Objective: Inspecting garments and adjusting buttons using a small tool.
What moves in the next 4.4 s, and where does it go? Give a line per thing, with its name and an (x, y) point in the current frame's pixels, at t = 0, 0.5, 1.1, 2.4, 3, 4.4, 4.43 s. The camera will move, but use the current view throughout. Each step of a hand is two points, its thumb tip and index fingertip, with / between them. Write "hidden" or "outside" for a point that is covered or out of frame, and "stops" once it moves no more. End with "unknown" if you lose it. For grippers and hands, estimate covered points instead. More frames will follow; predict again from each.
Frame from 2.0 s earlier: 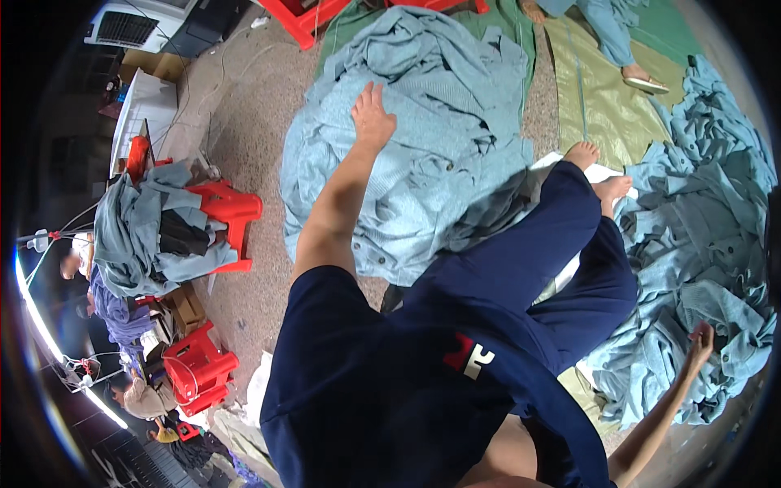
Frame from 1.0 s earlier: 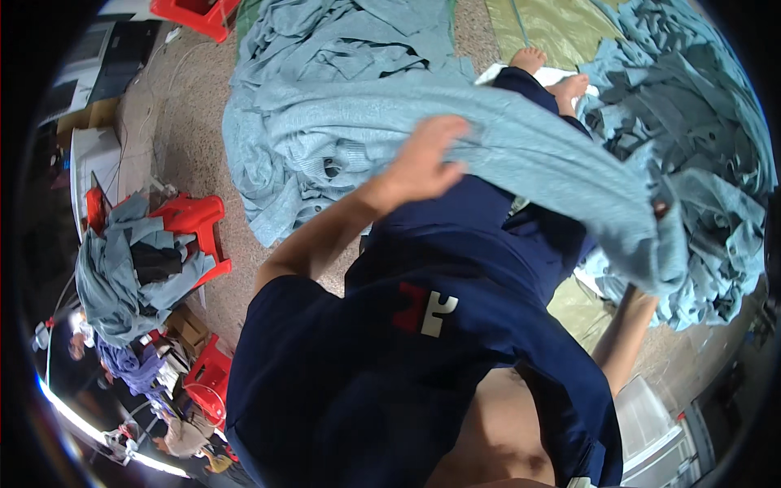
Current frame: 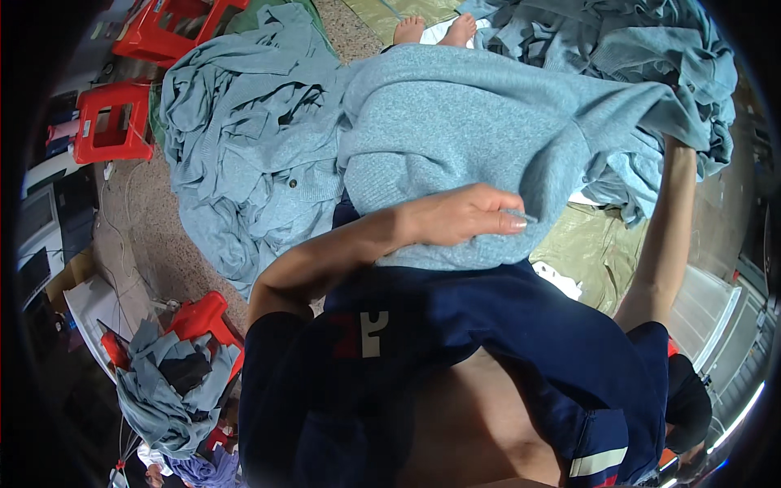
light blue knit cardigan: (458, 140) (396, 133) (403, 120) (452, 129) (427, 116) (462, 127) (464, 127)
left hand: (522, 230)/(517, 235) (335, 135)/(358, 128) (378, 180)/(378, 158) (318, 166)/(303, 165) (311, 149)/(354, 107) (533, 295)/(542, 283) (534, 294)/(542, 281)
right hand: (681, 87)/(672, 85) (553, 111)/(545, 99) (437, 164)/(430, 143) (619, 150)/(614, 142) (516, 129)/(508, 126) (568, 169)/(566, 156) (564, 172)/(561, 159)

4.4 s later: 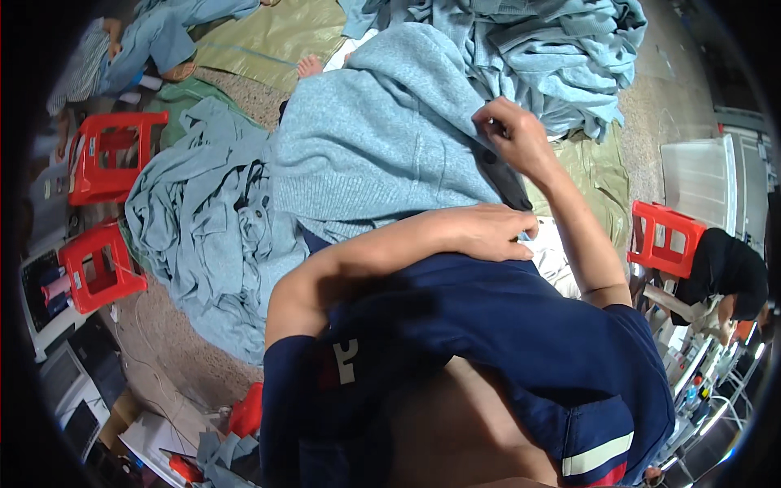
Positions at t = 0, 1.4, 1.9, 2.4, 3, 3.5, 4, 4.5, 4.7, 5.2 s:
light blue knit cardigan: (384, 134) (378, 160) (404, 58) (401, 90) (326, 159) (313, 137) (355, 116) (351, 117) (303, 117) (325, 110)
small dark thread snips: (497, 127) hidden hidden hidden hidden hidden hidden (486, 49) (468, 73) (393, 181)
left hand: (525, 249)/(529, 232) (316, 149)/(295, 126) (80, 113)/(78, 92) (382, 62)/(378, 41) (282, 185)/(258, 160) (211, 209)/(193, 190) (275, 182)/(256, 176) (262, 182)/(265, 177) (239, 169)/(241, 154) (323, 158)/(323, 147)
right hand: (494, 122)/(484, 112) (478, 115)/(478, 108) unknown

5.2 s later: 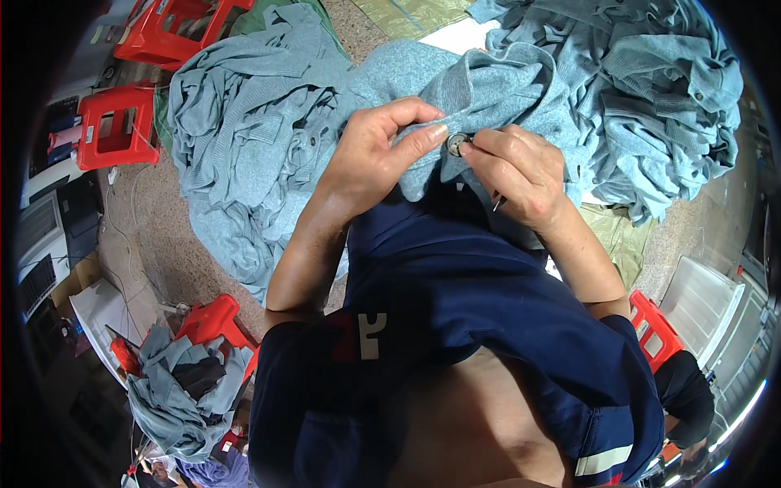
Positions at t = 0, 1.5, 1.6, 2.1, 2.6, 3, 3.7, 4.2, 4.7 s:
light blue knit cardigan: (470, 98) (466, 88) (461, 102) (455, 129) (469, 135) (464, 142) (490, 150) (479, 110) (463, 107)
small dark thread snips: (499, 200) (500, 146) (499, 152) (528, 197) (560, 215) hidden hidden (500, 184) (498, 145)
left hand: (445, 142)/(446, 129) (455, 130)/(438, 133) (432, 137)/(421, 132) (359, 166)/(348, 157) (375, 196)/(383, 195) (392, 207)/(405, 205) (409, 108)/(398, 92) (469, 163)/(459, 131) (456, 158)/(443, 133)
right hand: (473, 159)/(472, 147) (475, 136)/(480, 125) (484, 145)/(485, 127) (528, 194)/(519, 176) (556, 193)/(550, 180) (555, 194)/(547, 180) (555, 164)/(560, 163) (476, 154)/(482, 149) (469, 146)/(475, 133)

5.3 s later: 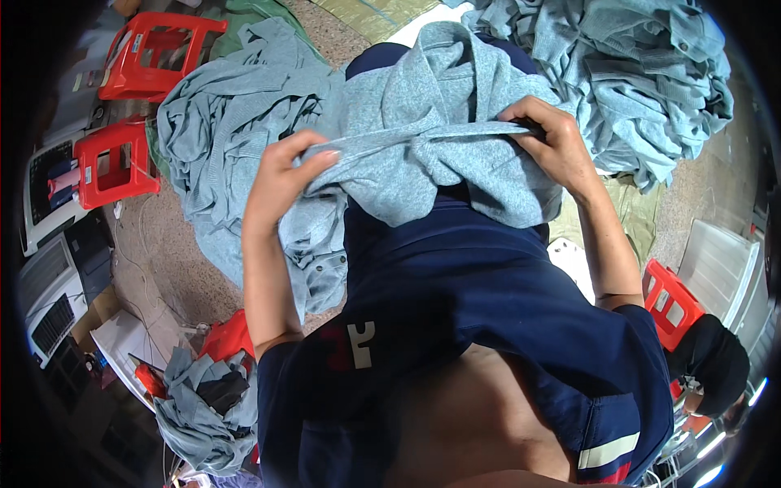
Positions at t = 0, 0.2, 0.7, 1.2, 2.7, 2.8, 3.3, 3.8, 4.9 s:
light blue knit cardigan: (433, 128) (434, 128) (442, 97) (441, 88) (439, 120) (445, 97) (447, 87) (460, 119) hidden
small dark thread snips: (532, 128) (547, 130) (486, 183) (453, 155) hidden (508, 197) (456, 155) (432, 153) hidden
left hand: (334, 161)/(327, 157) (315, 164)/(312, 156) (418, 132)/(419, 118) (423, 167)/(407, 139) (348, 172)/(352, 155) (410, 139)/(411, 126) (422, 167)/(405, 143) (389, 155)/(389, 149) (329, 128)/(331, 127)
right hand: (518, 137)/(508, 119) (525, 127)/(515, 111) (445, 152)/(453, 147) (437, 154)/(434, 139) (501, 155)/(512, 144) (460, 159)/(469, 154) (431, 155)/(422, 128) (412, 158)/(413, 131) unknown

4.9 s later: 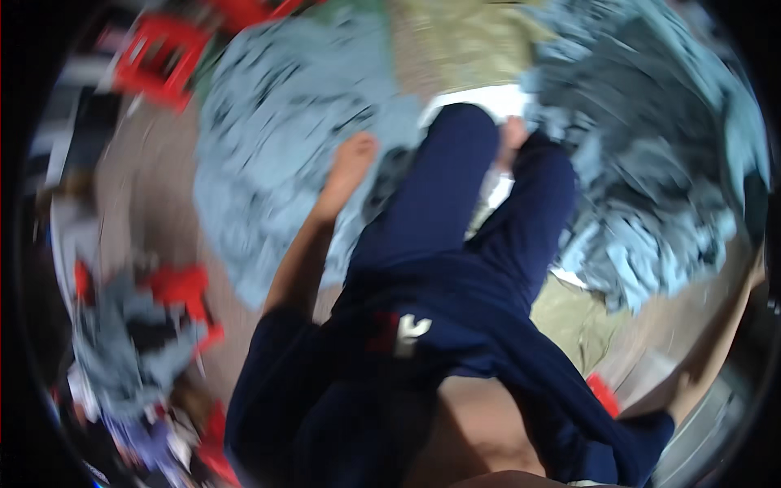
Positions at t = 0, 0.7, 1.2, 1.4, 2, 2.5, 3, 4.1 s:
light blue knit cardigan: hidden (329, 212) (336, 228) (363, 211) (457, 189) (473, 194) (491, 203) (512, 206)
small dark thread snips: hidden hidden hidden (540, 181) (578, 232) (602, 272) hidden hidden
left hand: (375, 146)/(377, 146) (319, 220)/(308, 210) (467, 258)/(454, 234) (462, 264)/(453, 236) (325, 266)/(329, 243) (483, 292)/(502, 253) (414, 253)/(415, 227) (431, 125)/(459, 97)

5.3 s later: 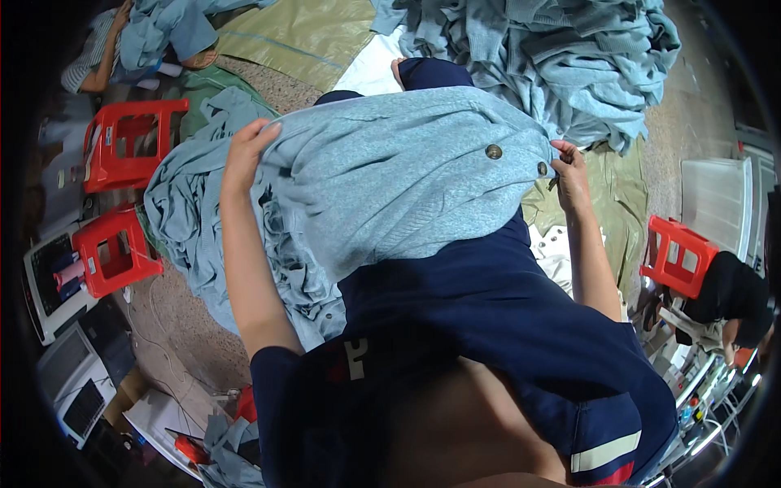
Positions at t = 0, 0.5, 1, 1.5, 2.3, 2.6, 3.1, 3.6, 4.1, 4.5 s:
light blue knit cardigan: (409, 177) (407, 181) (404, 184) (380, 213) (389, 183) (385, 175) (384, 170) (385, 177) (377, 184) (368, 180)
small dark thread snips: (555, 179) (544, 199) (585, 162) (556, 168) (451, 194) (431, 216) (404, 194) (417, 164) (485, 156) (438, 220)
left hand: (276, 130)/(279, 131) (280, 204)/(277, 202) (272, 223)/(270, 215) (340, 154)/(342, 146) (367, 198)/(363, 191) (371, 181)/(372, 178) (380, 199)/(368, 184) (379, 180)/(359, 191) (304, 208)/(298, 204) (368, 190)/(374, 185)
right hand: (547, 162)/(551, 142) (540, 162)/(530, 172) (592, 136)/(597, 139) (502, 137)/(500, 120) (435, 184)/(414, 177) (400, 198)/(395, 192) (388, 191)/(370, 169) (395, 174)/(397, 164) (469, 162)/(460, 148) (408, 200)/(397, 195)

